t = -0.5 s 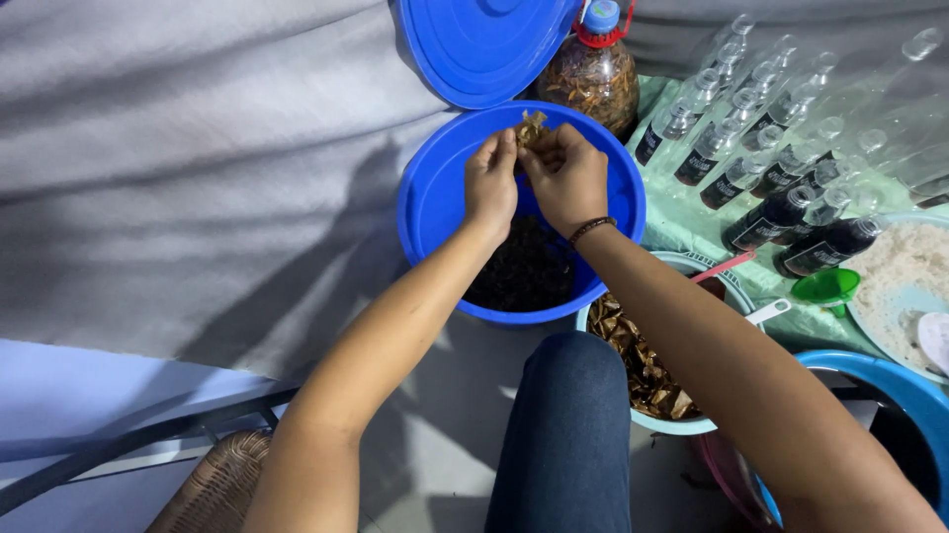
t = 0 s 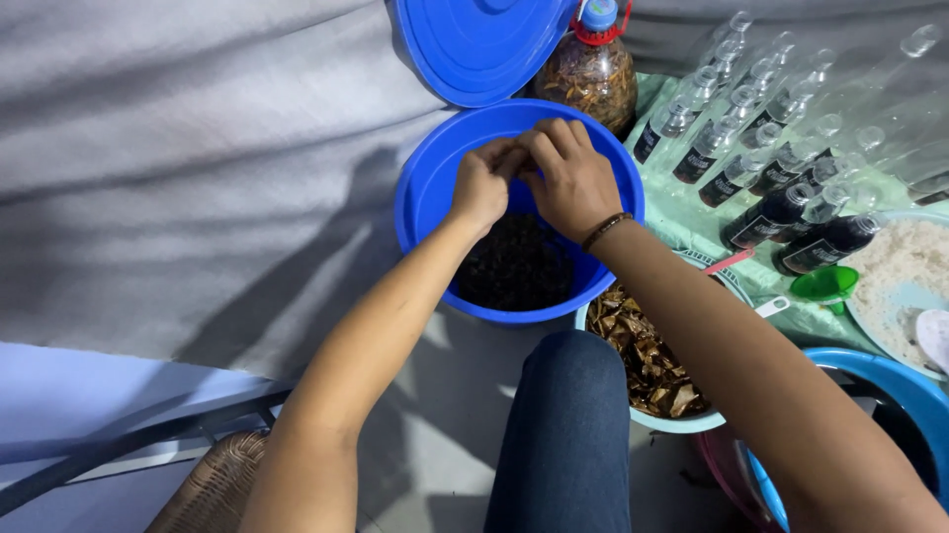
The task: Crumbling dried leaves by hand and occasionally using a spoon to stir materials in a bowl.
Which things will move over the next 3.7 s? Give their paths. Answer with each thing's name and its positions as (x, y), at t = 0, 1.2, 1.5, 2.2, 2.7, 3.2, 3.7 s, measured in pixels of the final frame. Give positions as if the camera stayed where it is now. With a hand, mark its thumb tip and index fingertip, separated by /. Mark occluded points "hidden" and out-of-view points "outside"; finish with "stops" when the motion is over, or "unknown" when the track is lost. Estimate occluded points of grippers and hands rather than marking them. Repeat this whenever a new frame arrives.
dried brown leaf bunch: (519, 154) (531, 150) (524, 169) (519, 134) (526, 144) (537, 146) (543, 147)
left hand: (525, 150)/(534, 147) (528, 154)/(526, 155) (510, 164)/(523, 171) (508, 143)/(502, 142) (527, 149)/(532, 144) (530, 136)/(532, 154) (537, 143)/(539, 151)
right hand: (521, 170)/(523, 145) (538, 155)/(536, 153) (529, 170)/(528, 176) (563, 145)/(551, 108) (546, 143)/(540, 136) (545, 147)/(531, 141) (550, 152)/(552, 139)

